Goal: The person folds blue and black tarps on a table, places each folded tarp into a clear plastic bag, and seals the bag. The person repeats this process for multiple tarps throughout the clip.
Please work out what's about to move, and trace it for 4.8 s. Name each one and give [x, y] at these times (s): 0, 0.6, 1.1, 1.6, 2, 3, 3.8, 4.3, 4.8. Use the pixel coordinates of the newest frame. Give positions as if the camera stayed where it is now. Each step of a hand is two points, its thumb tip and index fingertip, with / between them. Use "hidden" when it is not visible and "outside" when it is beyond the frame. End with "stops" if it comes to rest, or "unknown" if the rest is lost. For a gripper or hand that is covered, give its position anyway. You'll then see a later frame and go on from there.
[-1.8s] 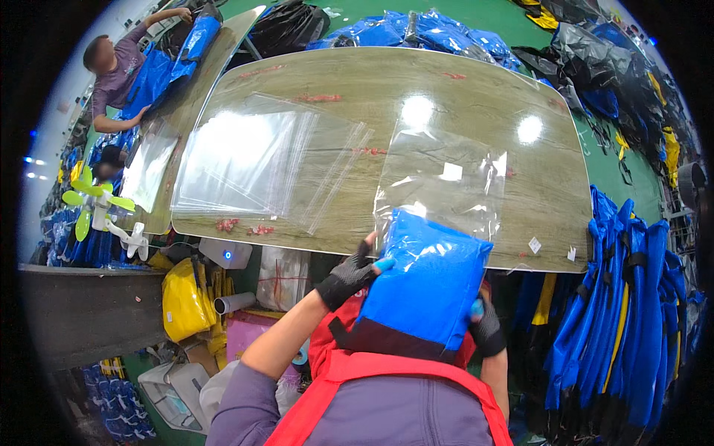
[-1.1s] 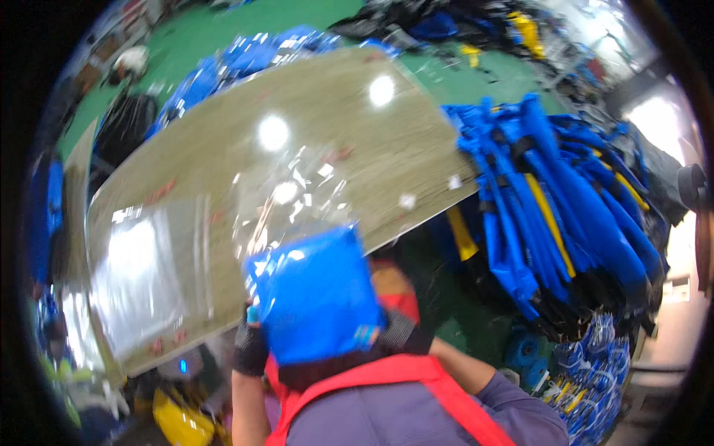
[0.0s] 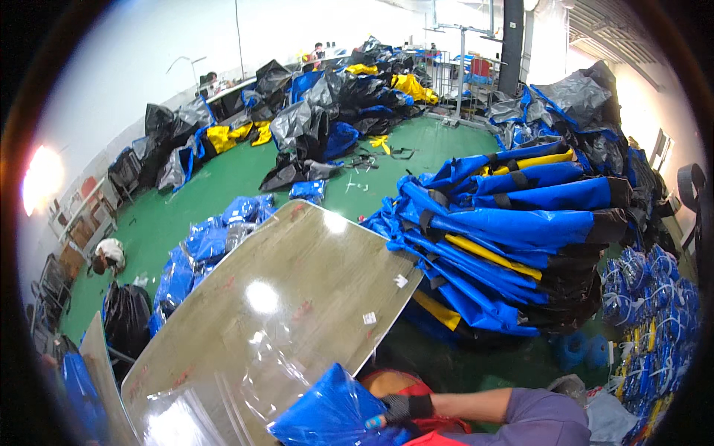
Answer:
folded blue and black tarp: [329, 415] [338, 423] [347, 427] [339, 412] [337, 418] [339, 431] [316, 412] [333, 431] [328, 434]
clear plastic bag: [301, 390] [319, 400] [326, 406] [324, 394] [328, 408] [334, 424] [326, 432] outside outside
left hand: [301, 410]/[292, 397] [306, 433]/[301, 416] outside/[331, 435] [290, 406]/[295, 394] [288, 414]/[290, 401] [291, 437]/[295, 423] [283, 426]/[240, 404] [313, 426]/[299, 401] [287, 420]/[281, 414]
right hand: [364, 424]/[351, 412] [369, 408]/[355, 394] [368, 404]/[364, 407] [369, 407]/[366, 412] [363, 411]/[355, 404] [353, 414]/[348, 405] [326, 360]/[315, 340] [316, 415]/[304, 379] [295, 411]/[298, 385]

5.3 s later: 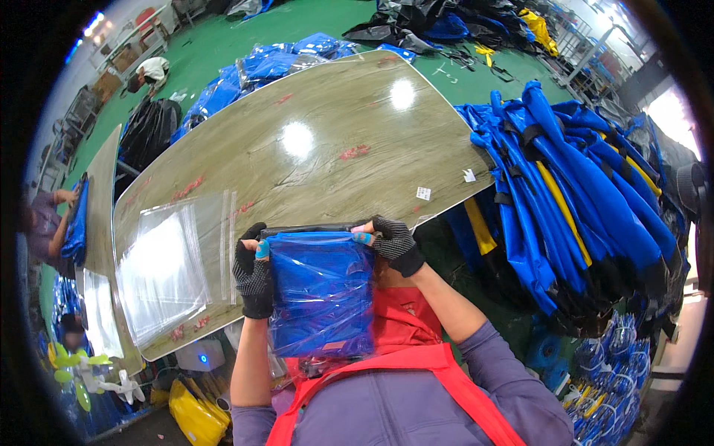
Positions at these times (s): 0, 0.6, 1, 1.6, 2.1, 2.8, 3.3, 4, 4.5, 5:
folded blue and black tarp: [321, 292] [337, 281] [335, 261] [339, 262] [332, 259] [343, 283] [345, 283] [339, 276] [348, 295] [330, 8]
clear plastic bag: [321, 303] [332, 271] [325, 236] [333, 244] [328, 245] [334, 263] [338, 264] [338, 270] [346, 290] [316, 6]
left hand: [264, 246]/[263, 247] [251, 238]/[252, 234] [219, 157]/[220, 157] [254, 210]/[266, 222] [261, 202]/[269, 216] [255, 209]/[269, 209] [274, 214]/[278, 201] [252, 255]/[264, 246] [303, 260]/[286, 234] [245, 119]/[274, 109]
right hand: [354, 243]/[353, 230] [357, 208]/[357, 207] [338, 145]/[336, 131] [318, 173]/[308, 156] [357, 179]/[361, 178] [359, 154]/[361, 149] [292, 190]/[291, 180] [399, 218]/[380, 210] [362, 251]/[350, 225] [601, 114]/[600, 107]

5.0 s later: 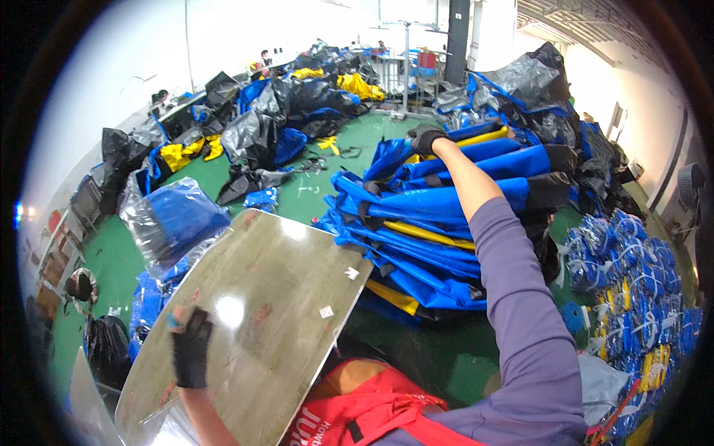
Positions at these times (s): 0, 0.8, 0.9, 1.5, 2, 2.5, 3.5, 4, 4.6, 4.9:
blue and black tarp with straps: [418, 148] [306, 273] [304, 276] [256, 371] [255, 392] [235, 378] [237, 354] [272, 377] [268, 383] [269, 377]
left hand: [176, 329]/[190, 313] [199, 356]/[181, 338] [191, 370]/[174, 352] [180, 434]/[184, 435] [160, 431]/[155, 441] [136, 401]/[127, 405] [305, 366]/[293, 341] [308, 351]/[294, 328] outside [152, 420]/[149, 421]
right hand: [411, 136]/[409, 130] [327, 445]/[292, 434] [322, 431]/[288, 414] [296, 250]/[305, 221] [314, 248]/[318, 240] [267, 276]/[260, 268] [233, 222]/[243, 199] [291, 311]/[268, 292] [302, 320]/[281, 296] [305, 324]/[285, 299]

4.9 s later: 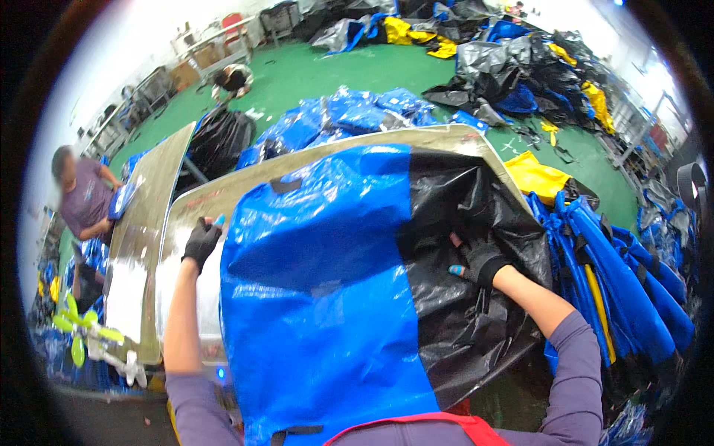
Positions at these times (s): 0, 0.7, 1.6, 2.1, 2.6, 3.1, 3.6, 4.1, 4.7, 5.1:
blue and black tarp with straps: [374, 284] [372, 262] [380, 288] [381, 314] [380, 322] [400, 321] [401, 292] [369, 299] [388, 297] [399, 296]
left hand: [217, 230]/[212, 228] [249, 175]/[226, 152] [397, 260]/[403, 233] [227, 200]/[218, 184] [263, 286]/[259, 262] [394, 285]/[407, 262] [452, 321]/[471, 293] [211, 373]/[211, 356] [326, 318]/[321, 285] [424, 304]/[441, 283]
right hand: [451, 271]/[453, 234] [451, 269]/[448, 249] [446, 235]/[432, 216] [455, 291]/[449, 285] [451, 268]/[448, 235] [472, 346]/[470, 312] [463, 276]/[469, 268] [448, 272]/[462, 263] [459, 280]/[481, 234] [458, 348]/[460, 317]

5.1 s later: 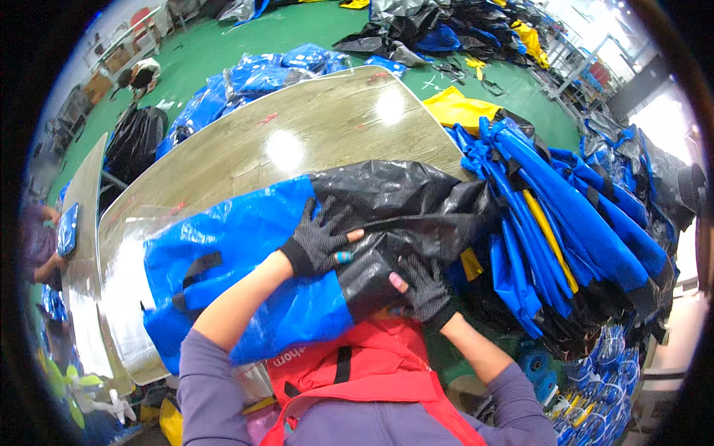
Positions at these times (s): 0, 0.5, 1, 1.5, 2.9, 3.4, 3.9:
blue and black tarp with straps: [318, 256] [313, 261] [321, 267] [302, 280] [299, 267] [254, 290] [258, 284]
left hand: [348, 259]/[362, 234] [358, 274]/[376, 257] [337, 308]/[349, 290] [161, 372]/[161, 356] [367, 268]/[343, 215] [359, 327]/[352, 291] [275, 284]/[268, 250]
right hand: [393, 300]/[385, 267] [357, 202]/[354, 194] [364, 210]/[371, 205] [358, 198]/[368, 196] [429, 220]/[447, 201] [314, 279]/[305, 234] [278, 292]/[277, 243]

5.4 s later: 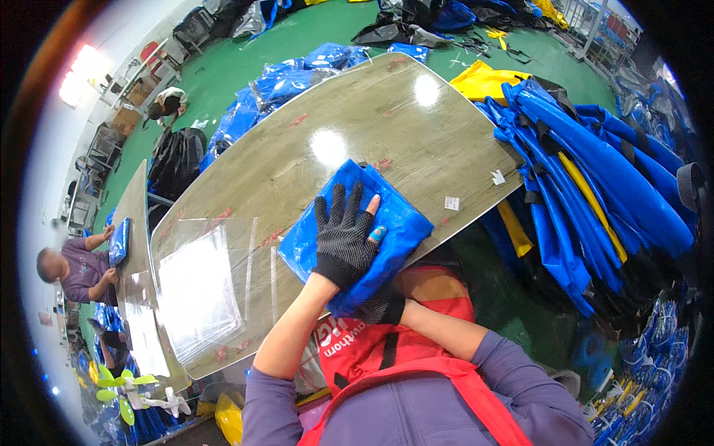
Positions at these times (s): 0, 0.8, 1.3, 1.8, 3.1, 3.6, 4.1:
blue and black tarp with straps: [357, 234] [379, 281] [408, 225] [445, 247] [337, 330] [345, 328] [348, 330]
clear plastic bag: hidden [205, 286] [199, 297] [256, 249] [278, 245] [294, 259] [309, 262]
left hand: [376, 232]/[372, 196] [341, 232]/[356, 218] [267, 289]/[254, 272] [322, 257]/[310, 236] [294, 304]/[289, 290] [288, 308]/[291, 297] [315, 320]/[305, 307]
right hand: [339, 305]/[329, 282] [435, 261]/[427, 237] [448, 233]/[438, 228] [489, 231]/[480, 223] [357, 255]/[358, 258] [380, 279]/[383, 276] [376, 312]/[374, 275]

